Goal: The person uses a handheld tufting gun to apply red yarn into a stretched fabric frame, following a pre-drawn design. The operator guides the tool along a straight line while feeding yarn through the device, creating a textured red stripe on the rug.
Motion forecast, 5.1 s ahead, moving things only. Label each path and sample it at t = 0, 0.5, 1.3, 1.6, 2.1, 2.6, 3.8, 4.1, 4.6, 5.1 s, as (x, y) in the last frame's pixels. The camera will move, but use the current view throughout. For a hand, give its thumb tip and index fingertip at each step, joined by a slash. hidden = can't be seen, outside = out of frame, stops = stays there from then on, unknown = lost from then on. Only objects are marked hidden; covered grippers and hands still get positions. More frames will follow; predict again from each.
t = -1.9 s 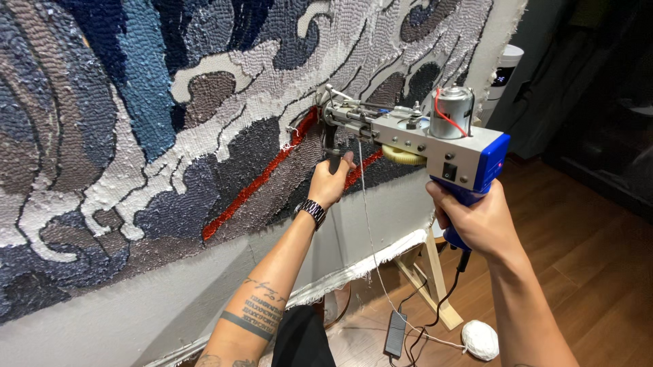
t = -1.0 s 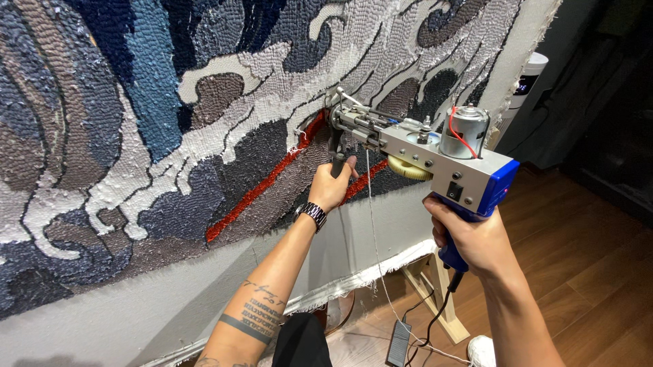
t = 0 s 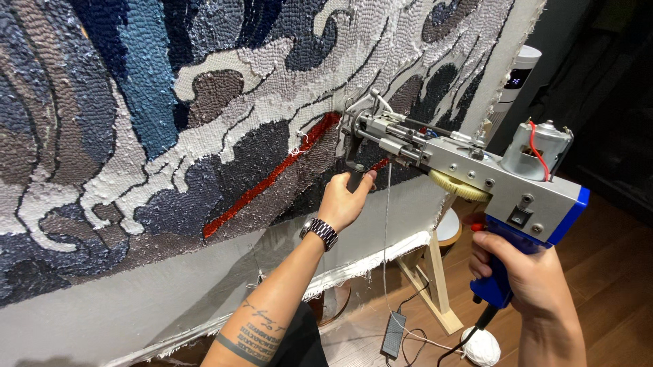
silver and blue tufting gun: (477, 177) (465, 172) (465, 172) (466, 173) (449, 166) (431, 168) (441, 153) (449, 163) (490, 172) (508, 172)
white yarn strand: (386, 240) (386, 240) (386, 240) (386, 240) (386, 240) (386, 240) (386, 240) (386, 240) (399, 239) (400, 233)
left hand: (372, 173)/(372, 190) (367, 172)/(366, 190) (366, 171)/(366, 191) (367, 171)/(366, 192) (360, 168)/(358, 186) (349, 156)/(351, 173) (351, 146)/(354, 158) (377, 157)/(373, 141) (398, 178)/(405, 181) (404, 183)/(398, 183)
right hand: (474, 234)/(466, 226) (465, 228)/(461, 222) (464, 228)/(459, 220) (465, 229)/(459, 223) (443, 222)/(440, 215) (426, 217)/(425, 218) (436, 205)/(433, 204) (442, 208)/(444, 218) (489, 228)/(485, 215) (504, 231)/(508, 219)

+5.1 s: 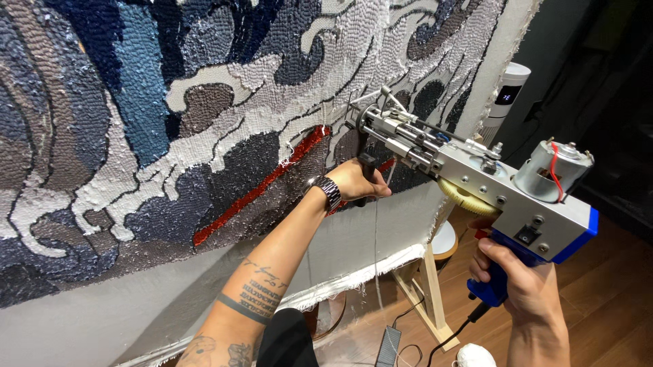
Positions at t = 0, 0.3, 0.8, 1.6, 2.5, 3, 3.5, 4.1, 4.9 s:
silver and blue tufting gun: (488, 183) (486, 184) (473, 187) (465, 192) (443, 176) (450, 179) (448, 179) (448, 182) (427, 168)
white yarn strand: (375, 240) (373, 238) (383, 245) (369, 245) (362, 239) (363, 234) (367, 241) (372, 241) (366, 234)
left hand: (390, 193)/(385, 194) (382, 200)/(382, 201) (386, 193)/(386, 189) (386, 202)/(391, 200) (379, 181)/(381, 174) (383, 186)/(386, 181) (381, 185)/(384, 179) (380, 187)/(383, 181) (367, 165)/(365, 159)
right hand: (483, 241)/(487, 229) (483, 240)/(488, 229) (470, 241)/(471, 244) (465, 245)/(468, 248) (438, 223)/(432, 218) (450, 230)/(455, 231) (447, 230)/(442, 224) (448, 230)/(443, 228) (424, 215)/(427, 217)

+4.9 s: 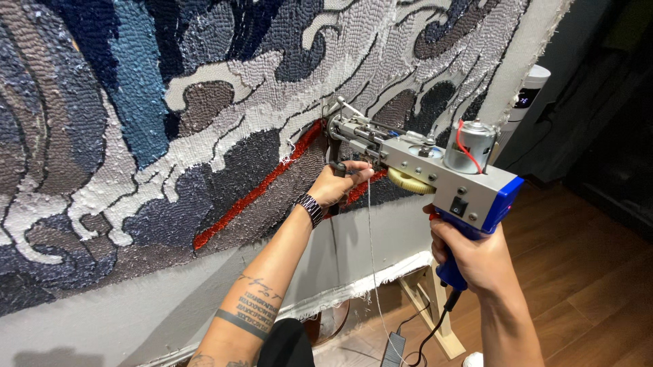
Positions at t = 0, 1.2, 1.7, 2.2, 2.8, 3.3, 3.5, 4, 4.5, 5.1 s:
silver and blue tufting gun: (434, 173) (434, 172) (438, 165) (447, 169) (479, 178) (486, 187) (496, 192) (493, 202) stops
white yarn strand: (371, 243) (376, 240) (392, 240) (367, 234) (395, 240) (408, 241) (402, 241) (403, 258) (392, 261) (381, 265)
left hand: (372, 171)/(370, 164) (368, 169)/(365, 163) (366, 160)/(368, 152) (373, 164)/(375, 154) (394, 171)/(392, 168) (332, 109)/(331, 98) (342, 116)/(339, 111) (404, 218)/(397, 200) (403, 214)/(405, 207) (397, 234)/(397, 230)
right hand: (432, 223)/(435, 224) (432, 222)/(430, 218) (435, 214)/(433, 211) (443, 216)/(439, 211) (478, 233)/(476, 230) (486, 242)/(480, 239) (488, 245)/(488, 242) (487, 258)/(489, 257) (491, 261)/(484, 253) (492, 262)/(486, 257)

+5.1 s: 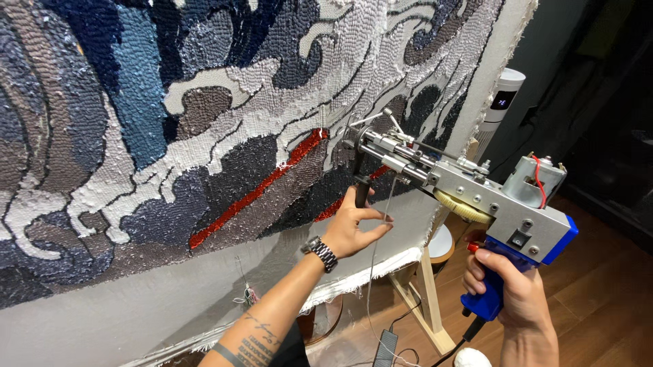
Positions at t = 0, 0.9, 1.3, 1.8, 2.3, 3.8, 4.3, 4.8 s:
silver and blue tufting gun: (480, 199) (474, 200) (459, 194) (447, 184) (420, 174) (422, 169) (423, 164) (428, 157)
white yarn strand: (373, 255) (368, 254) (358, 240) stops
left hand: (390, 227)/(390, 224) (386, 231)/(383, 230) (387, 233)/(383, 207) (384, 225)/(378, 198) (367, 208)/(359, 191) (336, 165)/(331, 187) (334, 158)/(332, 178) (338, 156)/(334, 170)
right hand: (478, 253)/(473, 248) (474, 254)/(472, 252) (458, 247)/(465, 246) (444, 234)/(442, 233) (412, 220)/(417, 228) (413, 217)/(413, 218) (415, 212)/(416, 214) (417, 203)/(420, 208)

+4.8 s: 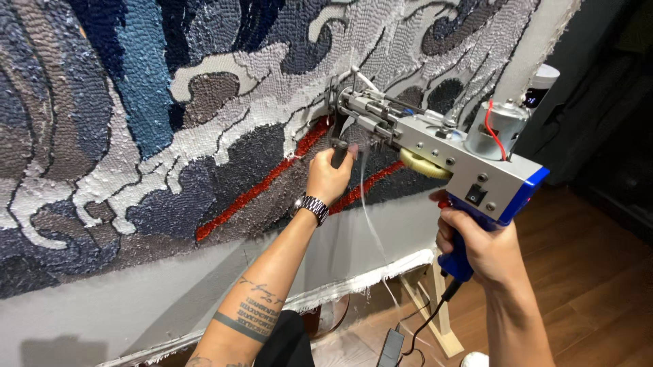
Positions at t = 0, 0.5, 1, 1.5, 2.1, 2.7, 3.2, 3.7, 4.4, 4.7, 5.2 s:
silver and blue tufting gun: (449, 155) (470, 167) (498, 173) (494, 182) (488, 182) (484, 181) (481, 181) (474, 179) (471, 179) (468, 178) (462, 174)
white yarn strand: (371, 229) (389, 235) (396, 244) (385, 251) (388, 257) stops
left hand: (351, 153)/(347, 167) (382, 175)/(397, 165) (403, 184)/(399, 184) (396, 196)/(393, 196) (395, 193)/(399, 196) (394, 200)/(395, 202) (396, 201)/(396, 205) (396, 200)/(394, 203) (395, 199)/(395, 199) (396, 199)/(396, 197) (392, 194)/(392, 191)
right hand: (438, 204)/(442, 210) (470, 221)/(466, 204) (497, 235)/(500, 229) (495, 241)/(501, 246) (488, 241)/(486, 233) (488, 244)/(489, 241) (484, 241)/(471, 227) (476, 236)/(466, 226) (474, 236)/(463, 224) (474, 234)/(462, 222) (464, 231)/(457, 221)

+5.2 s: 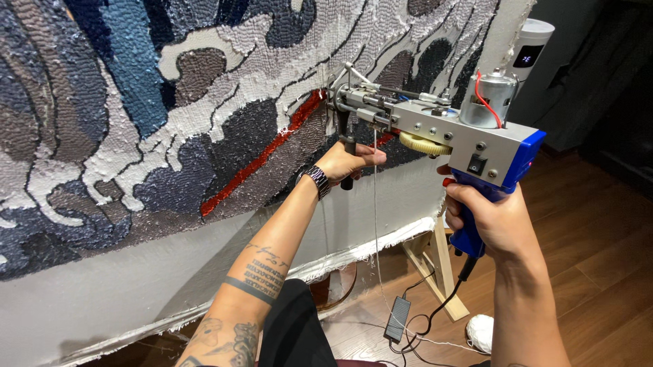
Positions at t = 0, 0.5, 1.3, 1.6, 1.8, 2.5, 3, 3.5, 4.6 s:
silver and blue tufting gun: (449, 134) (431, 132) (426, 129) (432, 128) (428, 125) (430, 118) (437, 114) (452, 116) (484, 126)
white yarn strand: (375, 219) (369, 211) (369, 211) (369, 211) (369, 211) (369, 211) (369, 211) (385, 205) (384, 219)
left hand: (384, 159)/(385, 157) (361, 146)/(360, 142) (356, 135)/(348, 152) (359, 135)/(350, 154) (357, 133)/(349, 153) (356, 120)/(341, 144) (357, 119)/(356, 126) (378, 133)/(390, 125) (401, 160)/(401, 158)
right hand: (448, 186)/(441, 177) (428, 185)/(434, 192) (426, 180)/(425, 178) (434, 176)/(431, 171) (433, 175)/(434, 174) (432, 168)/(431, 168) (435, 166)/(427, 157) (449, 170)/(439, 161) (485, 189)/(482, 188)

